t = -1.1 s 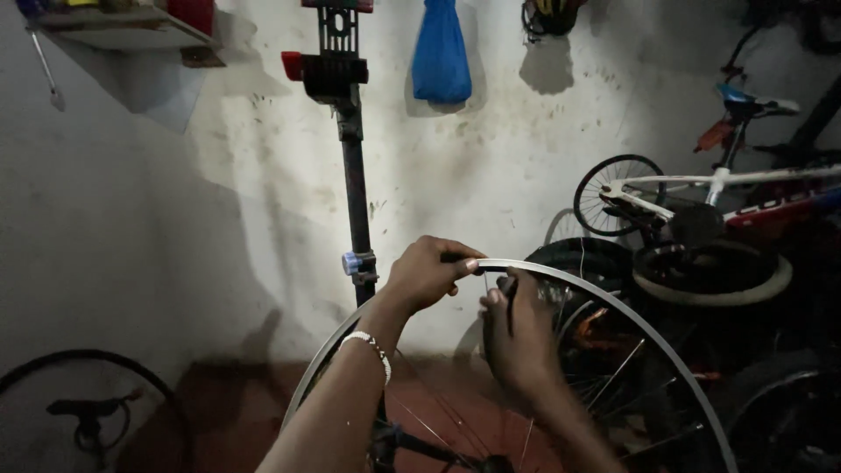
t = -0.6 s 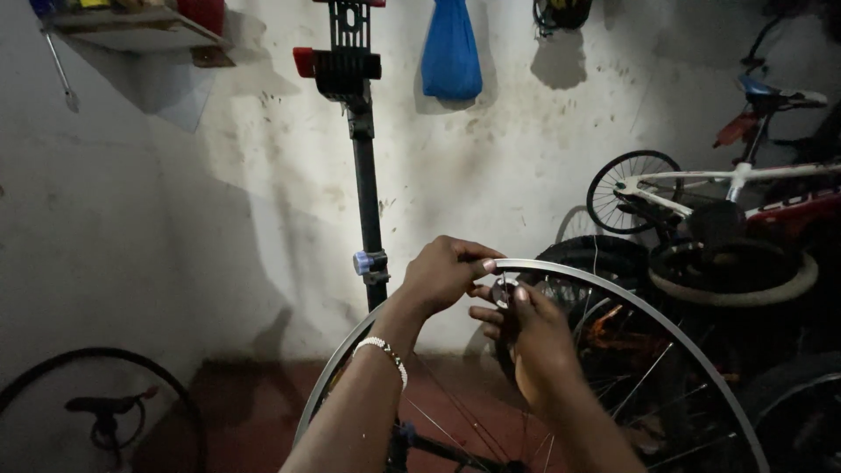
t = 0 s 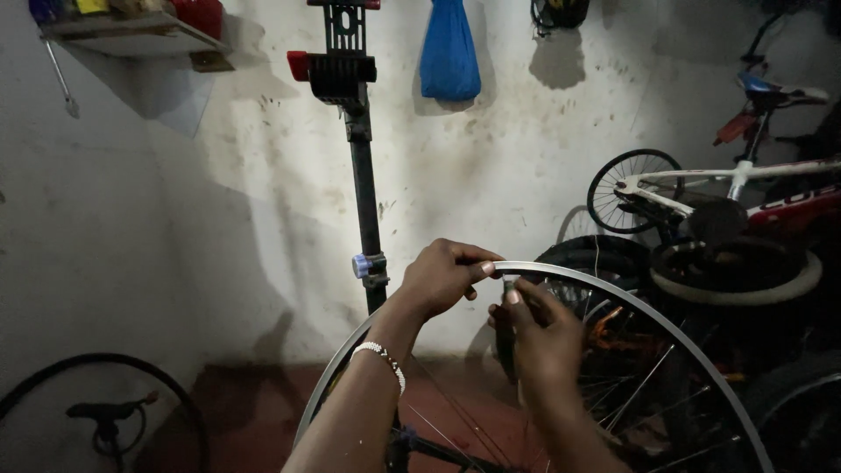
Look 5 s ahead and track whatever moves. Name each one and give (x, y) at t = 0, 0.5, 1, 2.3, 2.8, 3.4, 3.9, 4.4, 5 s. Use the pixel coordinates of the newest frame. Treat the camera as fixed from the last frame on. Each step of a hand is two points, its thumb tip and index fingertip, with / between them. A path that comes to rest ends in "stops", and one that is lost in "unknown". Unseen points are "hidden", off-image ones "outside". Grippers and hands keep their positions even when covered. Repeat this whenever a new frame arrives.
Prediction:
right hand: (511, 293)/(513, 280) (508, 286)/(502, 277) (514, 295)/(505, 284) (509, 303)/(505, 300) (501, 288)/(510, 298) (509, 289)/(521, 294) (487, 302)/(517, 297) (486, 297)/(505, 308) (511, 289)/(494, 317)

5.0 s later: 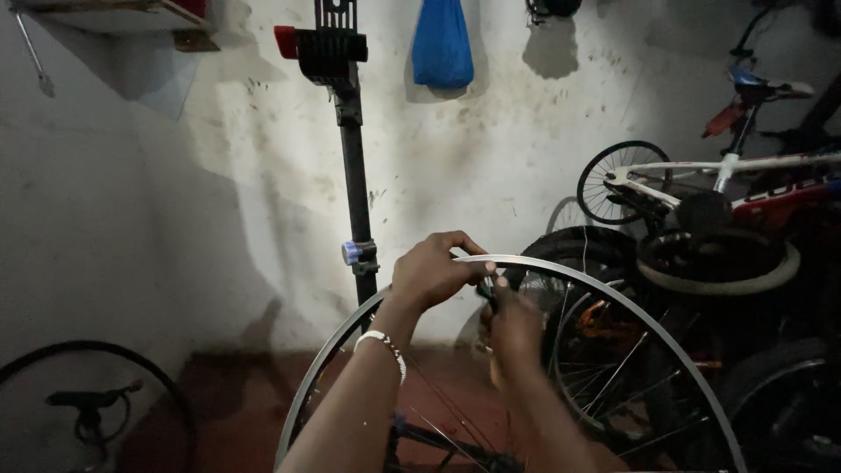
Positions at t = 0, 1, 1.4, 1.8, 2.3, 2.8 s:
left hand: (484, 270)/(483, 261) (476, 260)/(481, 258) (473, 256)/(476, 260) (477, 258)/(481, 259) (477, 260)/(482, 266) (469, 260)/(481, 262)
right hand: (498, 278)/(482, 306) (503, 275)/(482, 296) (474, 278)/(504, 283) (489, 286)/(494, 291) (482, 277)/(497, 285) (508, 270)/(472, 294)

